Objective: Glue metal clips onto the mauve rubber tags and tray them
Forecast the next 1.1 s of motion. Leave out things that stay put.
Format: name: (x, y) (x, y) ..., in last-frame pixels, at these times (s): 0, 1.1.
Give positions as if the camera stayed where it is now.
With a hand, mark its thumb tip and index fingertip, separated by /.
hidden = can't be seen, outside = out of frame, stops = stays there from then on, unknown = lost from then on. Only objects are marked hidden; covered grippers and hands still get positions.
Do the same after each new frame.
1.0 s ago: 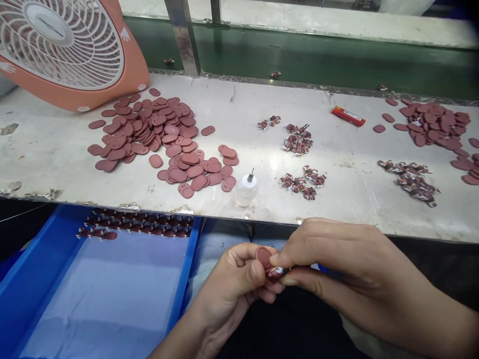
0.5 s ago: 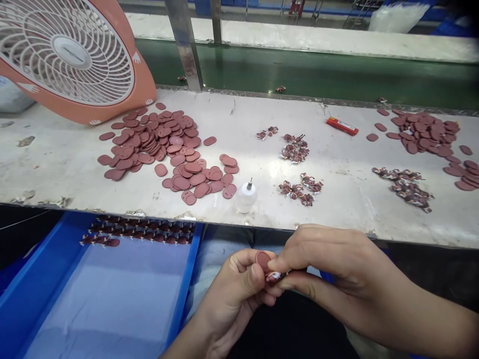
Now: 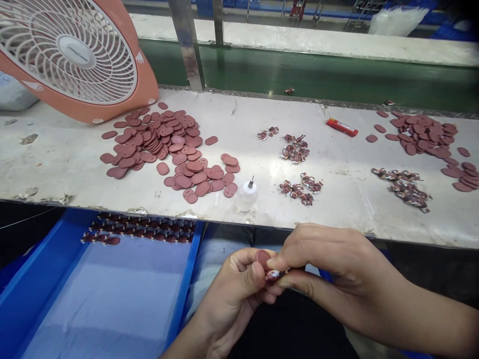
mauve oval rubber tag: (263, 262) (247, 264)
small maroon and silver clip: (274, 274) (256, 268)
left hand: (264, 261)/(271, 270) (236, 259)/(253, 267)
right hand: (283, 274)/(268, 276) (265, 275)/(250, 263)

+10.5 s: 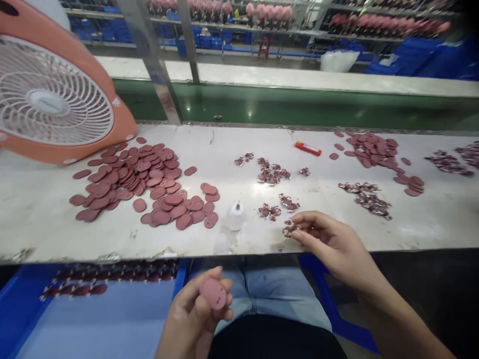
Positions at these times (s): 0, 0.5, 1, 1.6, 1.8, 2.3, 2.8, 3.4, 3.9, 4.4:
mauve oval rubber tag: (214, 293) (233, 311) (235, 308) (232, 303) (231, 302) (229, 305) (226, 309) (215, 295) (180, 278) (106, 302)
small maroon and silver clip: (290, 228) (244, 302) (243, 305) (236, 309) (235, 310) (235, 312) (235, 313) (224, 302) (168, 295) (94, 314)
left hand: (216, 292)/(222, 274) (228, 306)/(247, 294) (231, 300)/(248, 294) (228, 295)/(243, 293) (227, 293)/(243, 294) (227, 294)/(242, 296) (219, 299)/(237, 301) (188, 295)/(225, 275) (173, 296)/(177, 300) (96, 308)/(97, 311)
right hand: (291, 232)/(286, 227) (249, 312)/(238, 308) (250, 308)/(239, 313) (246, 308)/(244, 326) (245, 308)/(244, 328) (243, 310)/(242, 329) (241, 337)/(219, 301) (231, 304)/(218, 305) (186, 303)/(172, 296) (204, 325)/(201, 312)

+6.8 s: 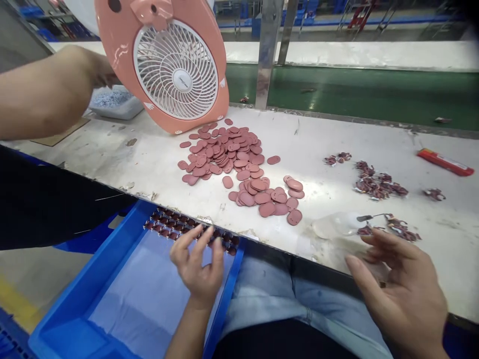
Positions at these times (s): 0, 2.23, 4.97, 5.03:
left hand: (215, 240)/(209, 228) (330, 306)/(327, 279) unknown

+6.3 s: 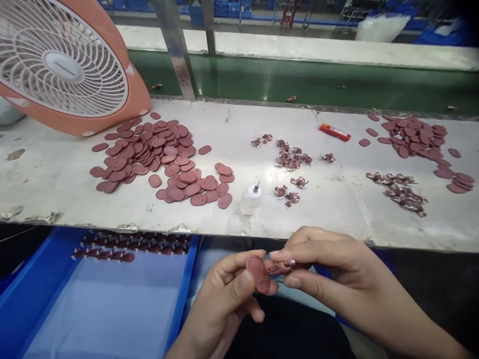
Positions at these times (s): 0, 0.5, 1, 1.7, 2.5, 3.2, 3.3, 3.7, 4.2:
mauve oval rubber tag: (258, 274) (258, 277) (258, 276) (253, 275) (247, 270) (219, 253) (206, 256) (167, 261) (133, 265)
small maroon and silver clip: (281, 267) (269, 276) (264, 281) (257, 280) (254, 273) (212, 270) (193, 276) (153, 275) (120, 273)
left hand: (254, 269)/(263, 257) (257, 270)/(267, 264) (256, 270)/(264, 262) (252, 267)/(260, 262) (246, 264)/(253, 264) (201, 280)/(203, 261) (203, 286)/(198, 278) (163, 269)/(167, 270) (133, 264)/(129, 265)
right hand: (282, 276)/(268, 265) (278, 281)/(260, 284) (278, 280)/(265, 297) (272, 277)/(260, 292) (263, 290)/(249, 275) (233, 268)/(222, 260) (219, 276)/(205, 270) (191, 297)/(178, 291) (227, 279)/(216, 278)

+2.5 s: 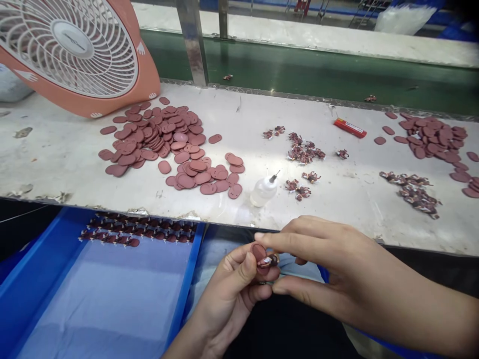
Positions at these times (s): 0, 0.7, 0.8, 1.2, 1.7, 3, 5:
mauve oval rubber tag: (260, 258) (232, 240) (218, 242) (175, 246) (138, 250) (139, 245) (139, 245)
small maroon and silver clip: (269, 261) (227, 256) (207, 261) (163, 259) (125, 256) (130, 244) (130, 244)
mauve oval rubber tag: hidden hidden hidden hidden hidden (171, 175) (243, 254)
left hand: (259, 252)/(265, 254) (215, 265)/(214, 248) (216, 271)/(208, 264) (171, 254)/(175, 256) (138, 249)/(133, 250) (180, 184)/(182, 178) (237, 257)/(247, 238)
right hand: (278, 278)/(265, 263) (245, 255)/(236, 247) (230, 263)/(218, 256) (201, 282)/(189, 275) (235, 267)/(225, 266) (261, 206)/(267, 193) unknown

